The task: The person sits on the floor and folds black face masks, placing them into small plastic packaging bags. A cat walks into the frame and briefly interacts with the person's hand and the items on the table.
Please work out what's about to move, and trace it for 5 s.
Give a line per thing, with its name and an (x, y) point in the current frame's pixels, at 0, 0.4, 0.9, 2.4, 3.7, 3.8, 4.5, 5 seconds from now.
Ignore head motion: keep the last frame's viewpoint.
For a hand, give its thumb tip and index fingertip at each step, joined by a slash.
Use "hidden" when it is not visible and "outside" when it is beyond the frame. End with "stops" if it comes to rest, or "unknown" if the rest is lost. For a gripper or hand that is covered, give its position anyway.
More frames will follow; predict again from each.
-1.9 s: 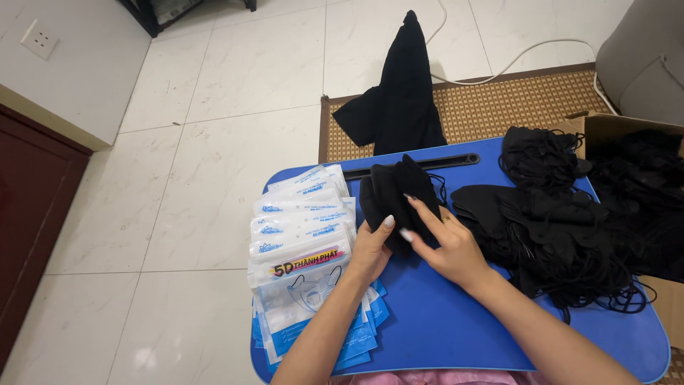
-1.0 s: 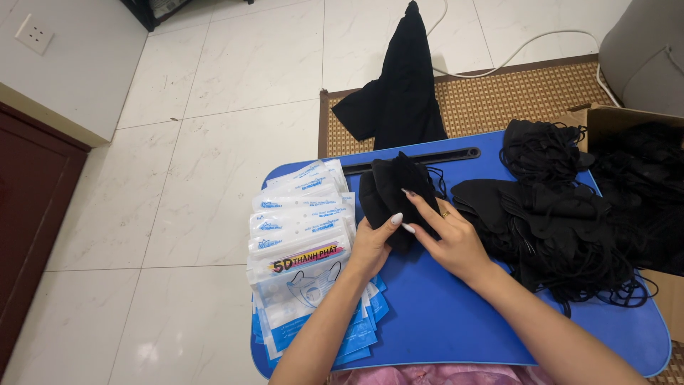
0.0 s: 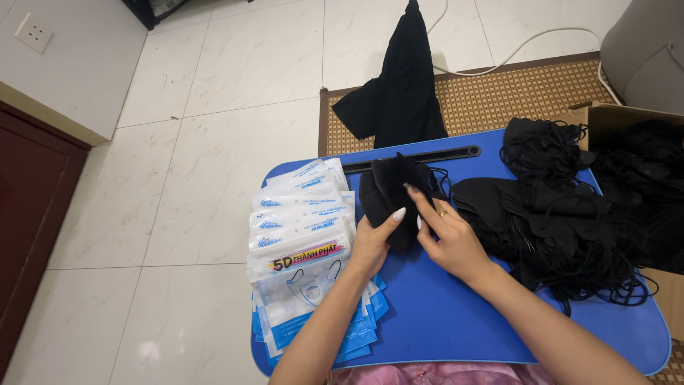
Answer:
left hand: (404, 209)/(399, 195) (404, 202)/(396, 188) (434, 224)/(384, 166) (384, 207)/(396, 196) (395, 205)/(391, 177) (391, 204)/(389, 178) (380, 203)/(382, 180) (384, 203)/(387, 180)
right hand: (422, 221)/(413, 191) (494, 170)/(505, 172) (474, 187)/(482, 168) (411, 224)/(410, 188) (405, 231)/(401, 195) (414, 224)/(408, 193) (406, 231)/(402, 197) (431, 218)/(417, 189)

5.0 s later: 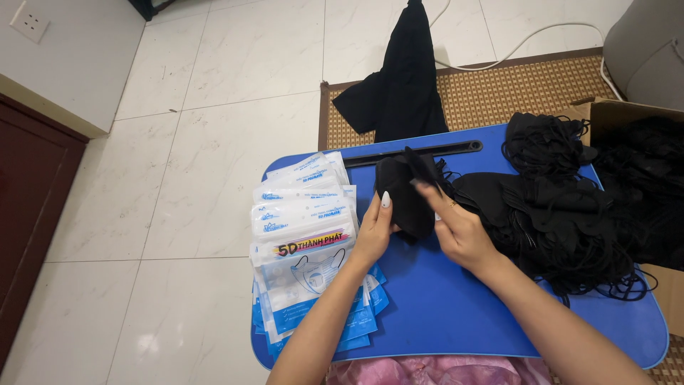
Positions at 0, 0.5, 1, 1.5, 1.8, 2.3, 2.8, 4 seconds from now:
stack of black face masks: (407, 192) (409, 192) (408, 193) (407, 193) (407, 193) (408, 193) (409, 193) (403, 231)
left hand: (386, 199)/(390, 175) (385, 204)/(395, 188) (382, 202)/(397, 194) (391, 202)/(402, 192) (385, 203)/(400, 196) (393, 202)/(396, 179) (390, 203)/(396, 183) (402, 204)/(393, 172)
right hand: (435, 215)/(421, 185) (411, 230)/(407, 193) (438, 211)/(429, 180) (410, 227)/(409, 189) (432, 212)/(419, 186) (420, 224)/(422, 183) (435, 212)/(432, 172) (422, 225)/(421, 182)

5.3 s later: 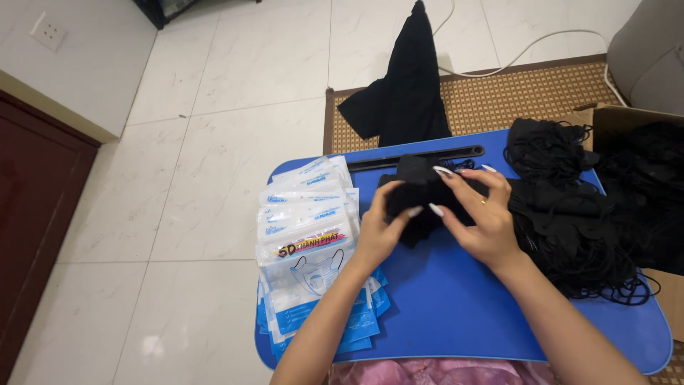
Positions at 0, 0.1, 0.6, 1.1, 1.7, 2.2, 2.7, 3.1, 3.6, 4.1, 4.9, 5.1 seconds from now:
small batch of black face masks: (410, 203) (411, 195) (416, 193) (421, 192) (420, 196) (422, 198) (425, 196) (426, 196) (501, 157) (453, 180) (428, 210) (426, 206)
white and blue plastic mask bag: (311, 274) (311, 274) (311, 274) (311, 274) (316, 268) (319, 271) (314, 274) (304, 267) (395, 189) (384, 204) (383, 200) (386, 188)
left hand: (410, 209)/(401, 178) (402, 200)/(396, 179) (414, 204)/(406, 188) (328, 243)/(319, 220) (324, 274)/(286, 237) (314, 268)/(291, 244) (299, 264)/(249, 238) (270, 250)/(260, 254) (359, 245)/(382, 229) (422, 239)/(410, 217) (408, 215)/(409, 211) (407, 208)/(409, 205)
right hand: (438, 206)/(447, 174) (446, 202)/(455, 175) (424, 212)/(423, 195) (430, 207)/(430, 202) (428, 210)/(431, 204) (431, 205)/(427, 201) (432, 205)/(428, 202) (435, 203)/(430, 199) (517, 173)/(515, 170) (470, 183)/(471, 175) (438, 214)/(439, 191) (436, 213)/(439, 190)

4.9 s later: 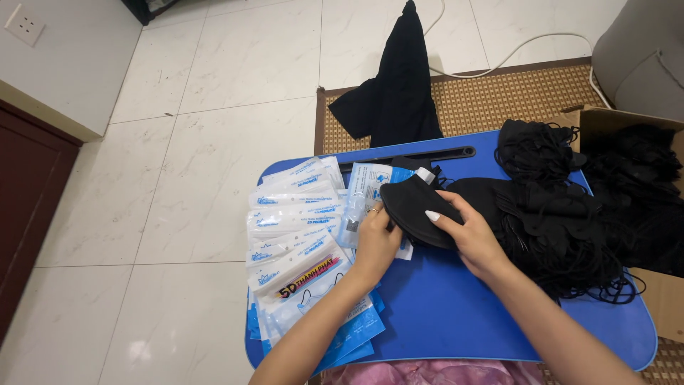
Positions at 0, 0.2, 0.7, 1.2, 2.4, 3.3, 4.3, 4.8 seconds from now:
small batch of black face masks: (419, 211) (417, 207) (423, 205) (433, 221) hidden hidden hidden hidden
white and blue plastic mask bag: (374, 201) (377, 189) (379, 185) (388, 184) (419, 182) (405, 209) (479, 157) (400, 197)
left hand: (400, 216)/(401, 212) (398, 210)/(400, 206) (387, 199)/(392, 200) (411, 208)/(409, 207) (407, 191)/(374, 155) (353, 174)/(374, 174) (422, 229)/(359, 168) (378, 199)/(381, 184)
right hand: (429, 215)/(430, 192) (427, 214)/(430, 191) (435, 211)/(440, 187) (430, 221)/(430, 202) (445, 207)/(446, 184) (450, 208)/(448, 186) (463, 197)/(471, 179) (431, 216)/(452, 176)

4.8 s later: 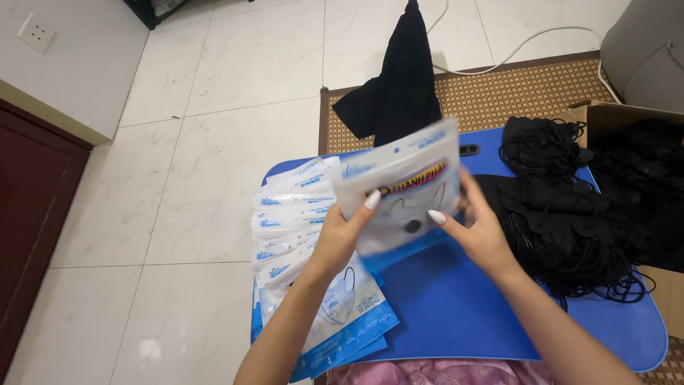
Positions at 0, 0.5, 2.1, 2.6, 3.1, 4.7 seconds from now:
white and blue plastic mask bag: (402, 195) (367, 187) (239, 275) stops
left hand: (379, 197)/(382, 183) (338, 196)/(335, 186) (291, 309)/(229, 263) (144, 342)/(120, 311) (133, 289)/(121, 269) unknown
right hand: (434, 213)/(454, 173) (443, 206)/(430, 196) (456, 215)/(441, 206) (465, 212)/(450, 204) (456, 218)/(438, 207) (454, 218)/(437, 208)

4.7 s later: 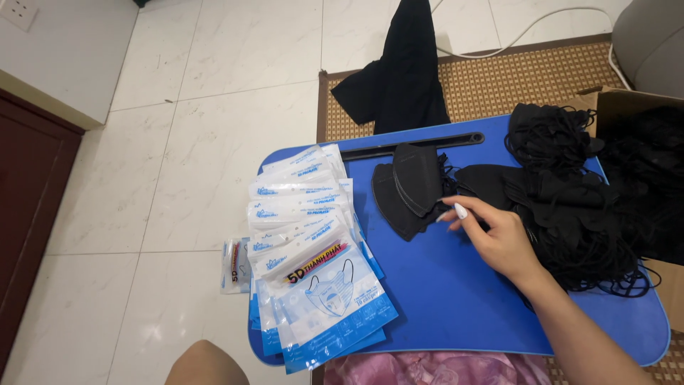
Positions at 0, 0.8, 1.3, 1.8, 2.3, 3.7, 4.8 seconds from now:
right hand: (461, 210)/(443, 199) (399, 194)/(398, 169) (400, 195)/(398, 168) (399, 205)/(407, 157) (414, 204)/(417, 167) (437, 185)/(431, 161) (525, 161)/(550, 129)

